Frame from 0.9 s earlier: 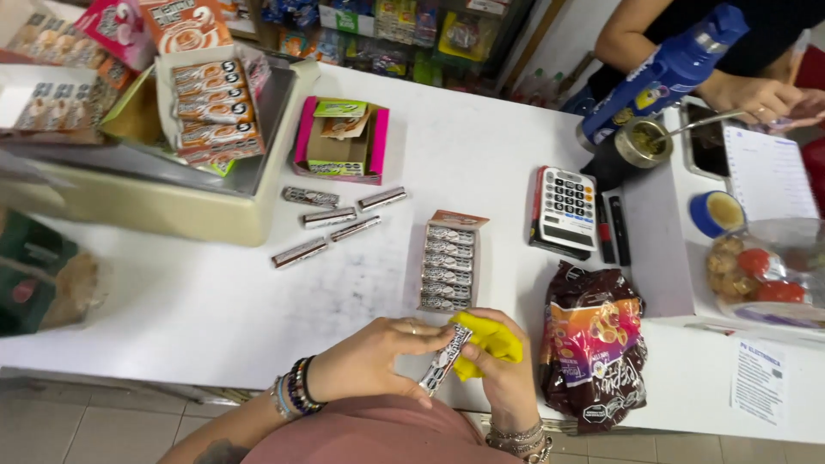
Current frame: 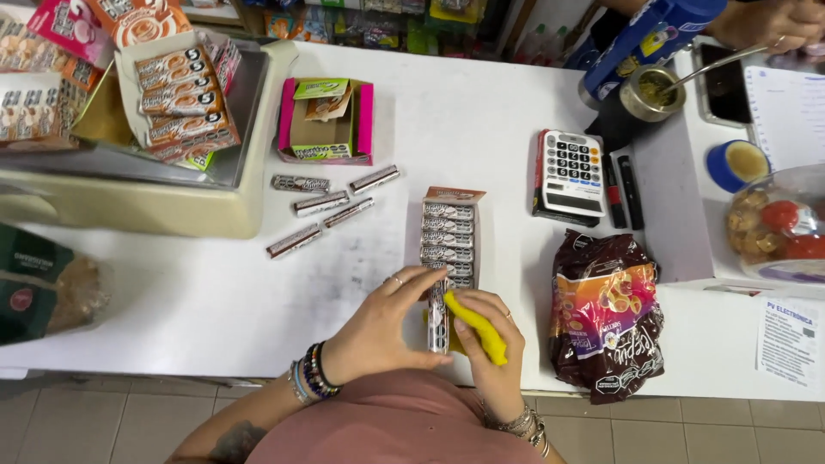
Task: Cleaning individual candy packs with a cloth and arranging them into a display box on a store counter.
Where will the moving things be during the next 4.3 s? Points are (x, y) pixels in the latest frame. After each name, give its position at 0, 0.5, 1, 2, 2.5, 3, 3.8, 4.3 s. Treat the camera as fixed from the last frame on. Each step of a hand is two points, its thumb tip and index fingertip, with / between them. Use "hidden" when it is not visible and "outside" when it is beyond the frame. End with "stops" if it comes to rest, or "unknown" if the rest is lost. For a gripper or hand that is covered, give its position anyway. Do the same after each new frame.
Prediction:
yellow cleaning cloth: (478, 327) (451, 356) (454, 325) (508, 354) (508, 349) (492, 345) (430, 320) (447, 354)
silver-brown candy pack: (438, 316) (426, 288) (412, 288) (452, 282) stops
silver-brown candy pack: (294, 241) (294, 241) (294, 241) (294, 241) (294, 241) (302, 239) (398, 288) (406, 290)
left hand: (450, 360)/(445, 267) (428, 349)/(437, 251) (398, 292)/(407, 304) (450, 297)/(449, 272) (433, 284)/(433, 250) (301, 253)/(292, 245) (410, 304)/(412, 244) (424, 348)/(416, 245)
right hand: (455, 320)/(453, 303) (440, 344)/(425, 329) (457, 317)/(458, 295) (510, 340)/(505, 329) (510, 339)/(510, 323) (497, 337)/(495, 319) (407, 337)/(424, 282) (415, 343)/(425, 341)

